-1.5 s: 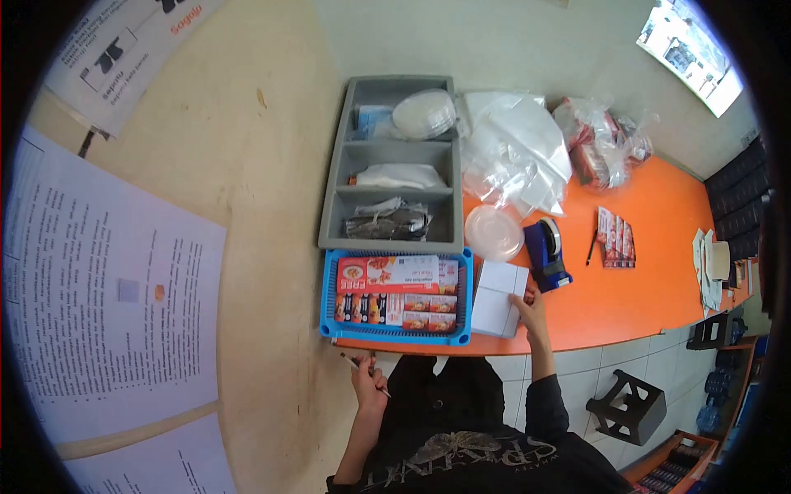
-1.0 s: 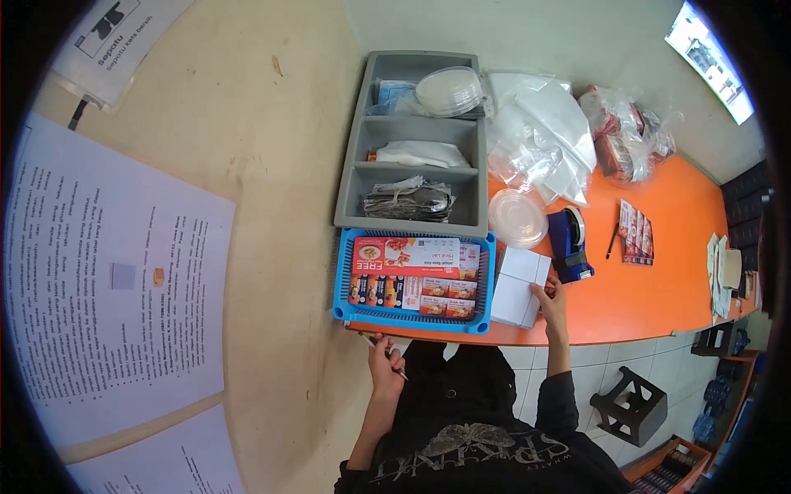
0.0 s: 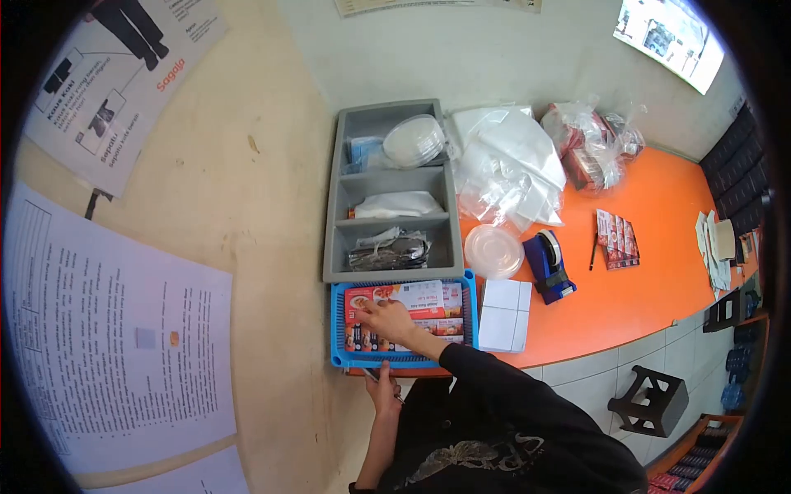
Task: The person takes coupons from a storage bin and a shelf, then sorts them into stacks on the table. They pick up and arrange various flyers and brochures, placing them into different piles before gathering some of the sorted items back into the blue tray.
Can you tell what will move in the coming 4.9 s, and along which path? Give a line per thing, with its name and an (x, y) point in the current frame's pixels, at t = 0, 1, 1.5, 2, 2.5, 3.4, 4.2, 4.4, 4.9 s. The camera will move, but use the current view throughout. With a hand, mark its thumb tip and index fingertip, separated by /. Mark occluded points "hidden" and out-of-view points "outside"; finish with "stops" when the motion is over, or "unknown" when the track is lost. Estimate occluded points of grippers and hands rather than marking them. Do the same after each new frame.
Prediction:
ballpoint pen: (383, 385) (416, 356) (371, 288) (387, 165) (358, 155) (447, 259) (571, 285) (573, 246) (516, 237)
round clear plastic lid: (493, 251) (493, 251) (505, 172) (409, 140) (410, 73) (370, 123) stops
stack of clear plastic lids: (414, 141) (414, 141) (414, 141) (414, 141) (406, 97) (371, 117) stops
blue tape dispenser: (549, 266) (549, 266) (549, 266) (549, 266) (549, 266) (549, 266) (545, 261) (531, 237) (470, 237)
left hand: (386, 361)/(379, 364) (431, 345)/(422, 351) (391, 281)/(386, 290) (400, 150)/(395, 166) (377, 149)/(365, 156) (444, 256)/(447, 250) (516, 347)/(522, 312) (529, 314)/(521, 273) (537, 296)/(507, 276)
right hand: (369, 326)/(365, 316) (513, 285)/(543, 273) (516, 178)/(527, 161) (416, 118)/(426, 120) (423, 68)/(417, 58) (456, 280)/(440, 244) (553, 288)/(571, 271) (552, 260)/(563, 240) (506, 253)/(516, 239)

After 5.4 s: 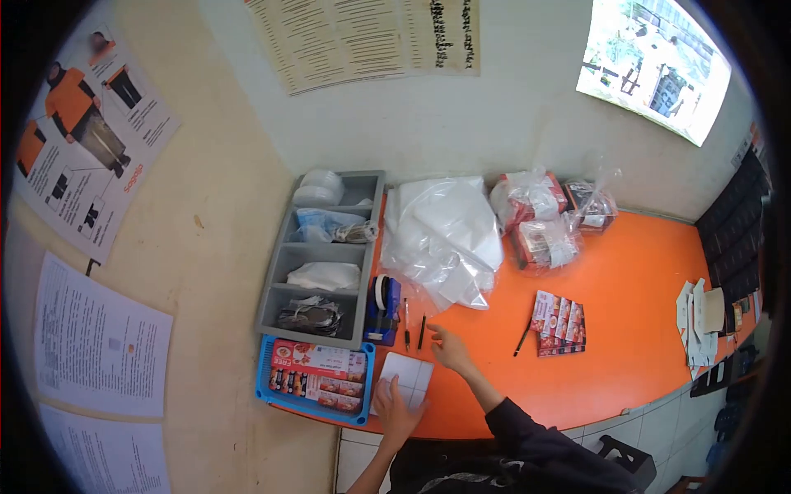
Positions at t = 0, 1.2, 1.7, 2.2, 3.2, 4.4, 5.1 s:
bunch of clear plastic bags: (445, 242) (444, 238) (484, 240) (486, 287) (447, 239) stops
light red coupon sheets: (559, 321) (559, 321) (559, 321) (559, 321) (559, 321) (581, 307) (562, 320)
left hand: (425, 400)/(396, 376) (442, 282)/(435, 275) (427, 230)/(425, 223) (445, 199)/(442, 197) (413, 238)/(421, 228) (571, 376)/(562, 371) (567, 358)/(550, 359)
right hand: (432, 344)/(429, 321) (460, 234)/(462, 218) (533, 214)/(538, 191) (506, 266)/(510, 252) (494, 311)/(489, 300) (589, 295)/(586, 287) (562, 302)/(556, 294)

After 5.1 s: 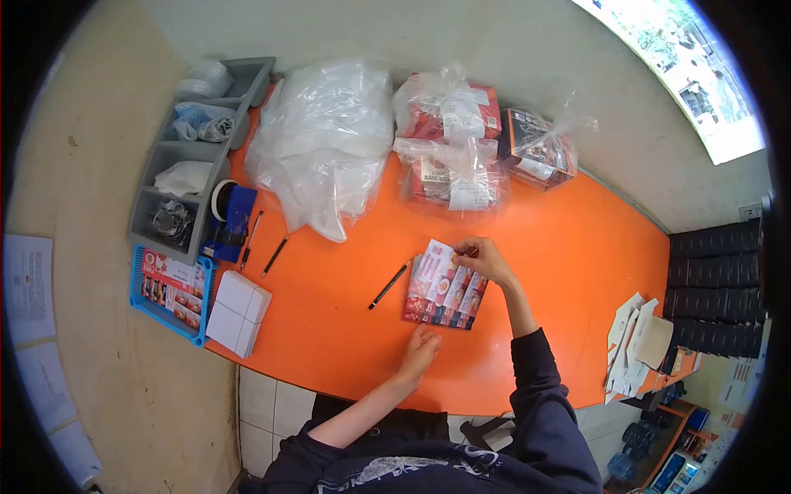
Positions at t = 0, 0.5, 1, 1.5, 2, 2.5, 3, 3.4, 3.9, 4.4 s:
light red coupon sheets: (447, 284) (441, 320) (440, 336) (446, 336) (329, 378) (332, 367) (187, 324) (183, 328) (202, 339) (207, 350)
dark red coupon sheets: (435, 304) (444, 323) (448, 335) (453, 337) (311, 365) (314, 348) stops
left hand: (438, 336)/(423, 324) (437, 333)/(442, 325) (438, 344)/(440, 331) (436, 339)/(425, 330) (305, 374)/(319, 353) (306, 343)/(298, 317) (172, 291)/(170, 271) (187, 283)/(196, 273) (191, 287)/(202, 288) (185, 288)/(187, 280)
right hand: (455, 261)/(452, 246) (458, 297)/(455, 287) (461, 311)/(459, 306) (464, 319)/(459, 314) (369, 354)/(358, 332) (347, 392)/(366, 375) (204, 325)/(221, 304) (199, 325)/(212, 301) (216, 342)/(236, 322) (227, 351)/(244, 330)

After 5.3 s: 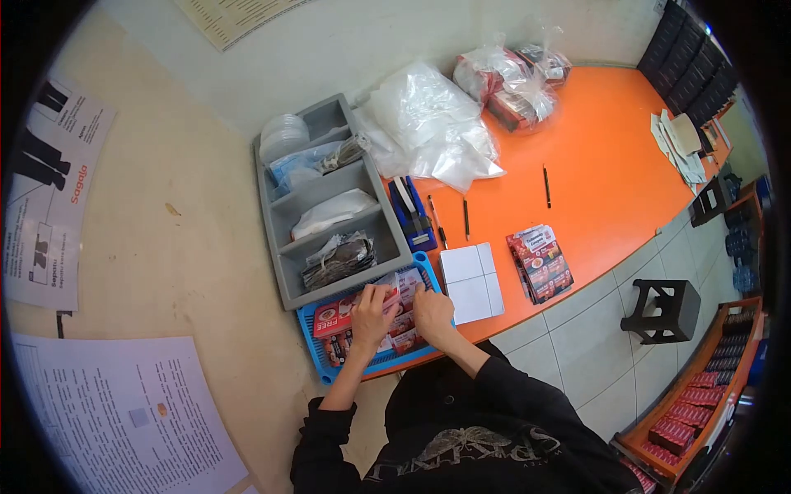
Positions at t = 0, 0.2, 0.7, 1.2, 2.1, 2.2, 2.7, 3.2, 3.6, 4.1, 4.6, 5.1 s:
stack of red FREE vouchers: (355, 309) (355, 309) (352, 310) (353, 311) (362, 307) (362, 305) (357, 312) (359, 308) (360, 309) (359, 311) (461, 308) (597, 208)
left hand: (396, 303)/(389, 292) (397, 303)/(390, 293) (396, 302)/(390, 289) (396, 298)/(391, 289) (404, 313)/(399, 307) (402, 314)/(397, 310) (397, 319)/(391, 319) (361, 342)/(355, 337) (357, 336)/(351, 330) (348, 335)/(348, 329) (459, 324)/(433, 292) (509, 286)/(462, 261)
right hand: (420, 298)/(422, 293) (417, 307)/(420, 302) (399, 349)/(390, 346) (396, 341)/(389, 334) (432, 317)/(428, 304) (410, 306)/(415, 288) (393, 298)/(403, 284) (396, 295)/(401, 276) (400, 291)/(399, 276) (399, 301)/(397, 284) (475, 338)/(469, 292) (599, 222)/(612, 203)

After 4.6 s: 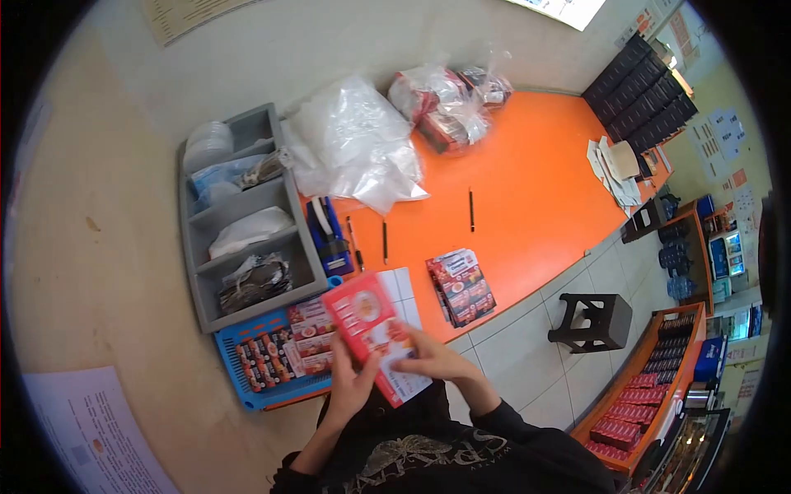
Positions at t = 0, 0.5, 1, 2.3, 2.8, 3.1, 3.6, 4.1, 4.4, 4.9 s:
stack of white-backed flyers: (398, 296) (384, 308) (381, 312) (485, 331) (497, 329) (508, 331) (507, 329) (505, 331) (502, 332) (503, 320)
stack of red FREE vouchers: (377, 340) (521, 235) stops
rubber band: hidden (391, 304) (389, 306) (490, 316) (530, 293) (501, 287) (475, 298) (488, 296) (485, 289) (430, 268)
left hand: (376, 355)/(348, 322) (428, 312)/(379, 288) (420, 305)/(367, 282) (500, 346)/(481, 315) (503, 340)/(482, 310) (510, 338)/(491, 305) (507, 325)/(492, 303) (500, 318)/(486, 316) (500, 323)/(482, 314) (494, 326)/(486, 296)
right hand: (392, 368)/(385, 321) (524, 246)/(540, 227) (418, 290)/(408, 292) (522, 325)/(520, 319) (546, 292)/(547, 287) (525, 282)/(527, 274) (500, 295)/(496, 285) (523, 291)/(513, 291) (507, 280)/(502, 274) (444, 256)/(444, 269)

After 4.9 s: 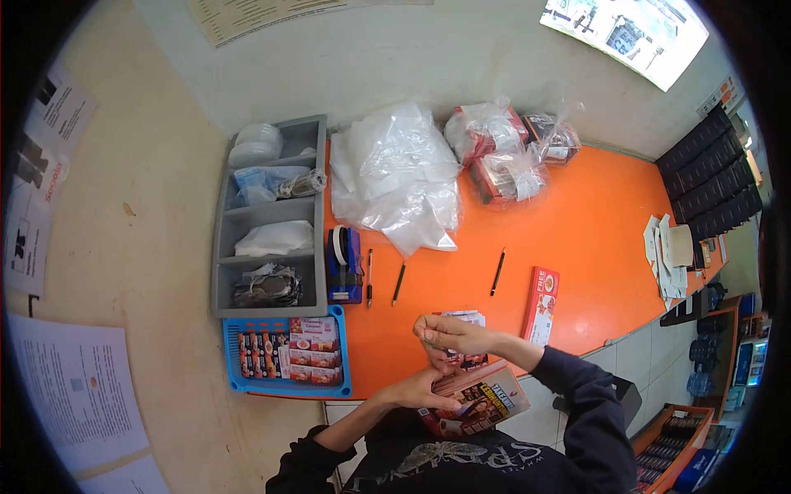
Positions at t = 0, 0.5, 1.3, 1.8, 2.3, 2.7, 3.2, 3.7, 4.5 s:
stack of white-backed flyers: (476, 401) (466, 391) (402, 365) (394, 362) (387, 363) (383, 362) (369, 358) stops
bunch of takeaway flyers: hidden hidden (427, 371) (428, 368) (412, 370) (403, 370) (413, 355) (397, 413) (426, 352)
rubber band: (421, 331) (455, 241) (463, 281) stops
left hand: (457, 408)/(467, 373) (440, 395)/(460, 366) (392, 379)/(399, 367) (376, 364)/(364, 353) (395, 384)/(358, 371) (389, 386)/(361, 371) (395, 398)/(360, 377) (391, 407)/(364, 375) (336, 420)/(340, 412)
right hand: (426, 333)/(425, 343) (456, 241)/(453, 245) (422, 354)/(425, 341) (421, 350)/(419, 339) (409, 357)/(414, 352) (403, 360)/(406, 350) (427, 346)/(436, 340) (407, 419)/(409, 394) (444, 349)/(441, 343)

